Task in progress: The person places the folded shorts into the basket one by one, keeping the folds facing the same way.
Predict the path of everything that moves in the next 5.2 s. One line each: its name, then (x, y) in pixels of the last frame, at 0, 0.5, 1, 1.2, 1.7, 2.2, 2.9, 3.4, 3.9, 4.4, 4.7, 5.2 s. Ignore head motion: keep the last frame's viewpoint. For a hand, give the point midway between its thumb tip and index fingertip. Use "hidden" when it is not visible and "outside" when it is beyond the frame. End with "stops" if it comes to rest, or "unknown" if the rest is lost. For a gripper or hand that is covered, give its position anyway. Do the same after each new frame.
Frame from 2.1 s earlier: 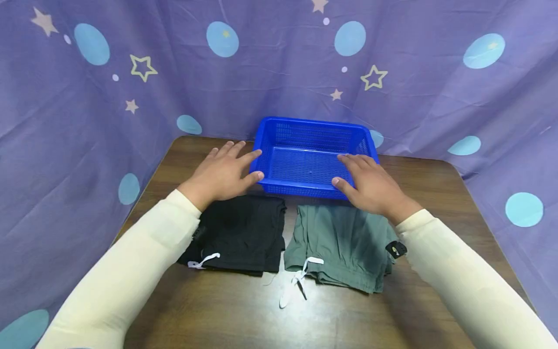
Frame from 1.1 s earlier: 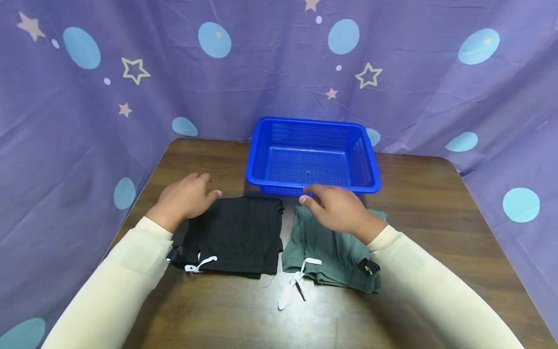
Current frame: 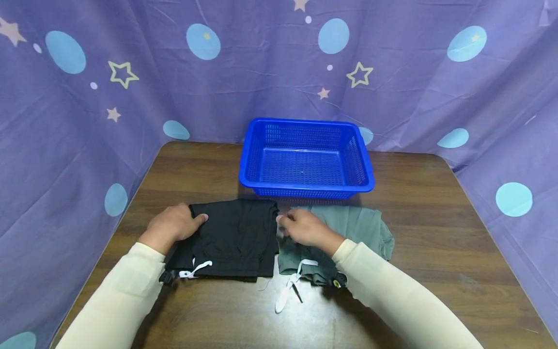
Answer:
folded black shorts: (227, 238) (227, 238) (228, 239) (229, 239) (230, 240) (231, 240) (231, 238) (231, 235) (231, 231) (234, 224) (243, 215) (258, 201)
left hand: (187, 216) (194, 222) (198, 220) (200, 222) (201, 230) (202, 221) (197, 217) (196, 213) (197, 209) (197, 204) (205, 198) (219, 188)
right hand: (275, 224) (267, 229) (265, 233) (262, 232) (259, 232) (259, 231) (261, 224) (261, 221) (263, 214) (267, 207) (276, 198) (294, 184)

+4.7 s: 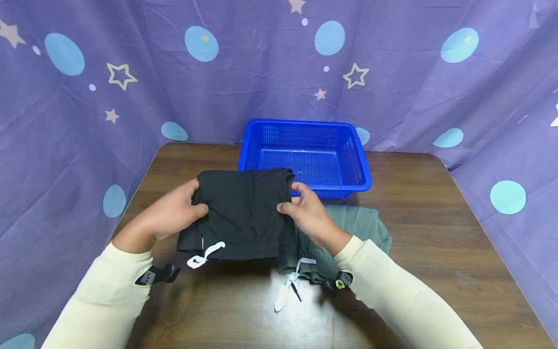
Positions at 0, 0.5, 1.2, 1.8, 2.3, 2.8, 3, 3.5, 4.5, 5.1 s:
folded black shorts: (242, 214) (256, 201) (274, 189) (284, 179) (291, 172) (293, 167) (294, 164) (295, 159) (297, 153) (300, 154)
left hand: (204, 199) (218, 188) (235, 174) (242, 159) (258, 161) (256, 163) (258, 157) (264, 150) (267, 146) (273, 149)
right hand: (274, 198) (292, 184) (307, 173) (315, 164) (322, 159) (323, 158) (322, 156) (321, 152) stops

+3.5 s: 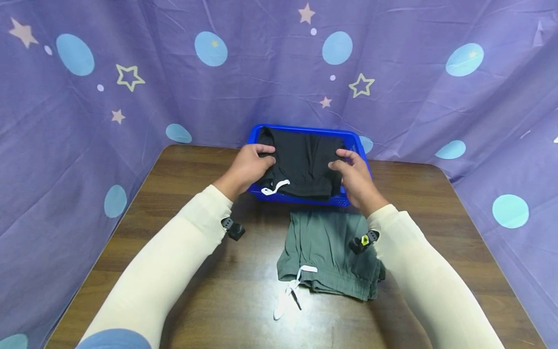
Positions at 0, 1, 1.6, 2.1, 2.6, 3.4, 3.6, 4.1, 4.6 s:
left hand: (269, 155) (272, 151) (278, 154) (280, 160) (280, 163) (279, 161) (277, 161) (279, 159) (289, 167)
right hand: (326, 159) (326, 156) (325, 156) (320, 160) (318, 163) (322, 160) (324, 158) (334, 157) (354, 169)

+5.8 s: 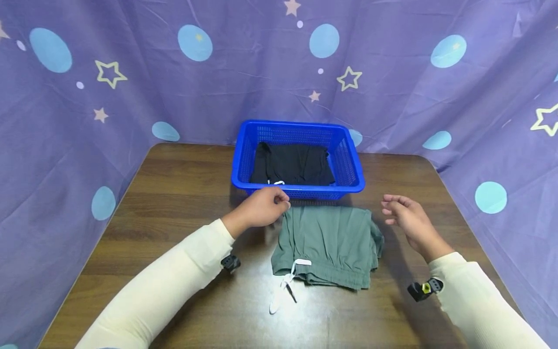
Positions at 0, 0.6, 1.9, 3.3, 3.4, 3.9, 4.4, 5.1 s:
folded green shorts: (326, 246) (326, 246) (327, 246) (333, 241) (334, 241) (338, 240) (338, 235) (326, 215)
left hand: (283, 203) (277, 220) (288, 235) (297, 228) (297, 227) (298, 223) (295, 219) (284, 201)
right hand: (379, 199) (376, 219) (358, 240) (364, 238) (365, 237) (369, 234) (372, 228) (363, 208)

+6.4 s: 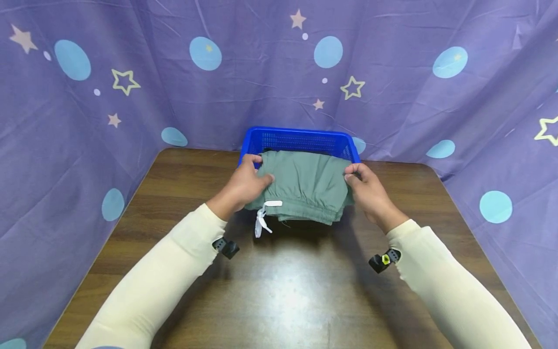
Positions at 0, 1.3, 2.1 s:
folded green shorts: (303, 186) (301, 165) (303, 157)
left hand: (260, 167) (267, 159) (275, 152)
right hand: (339, 174) (328, 157) (322, 155)

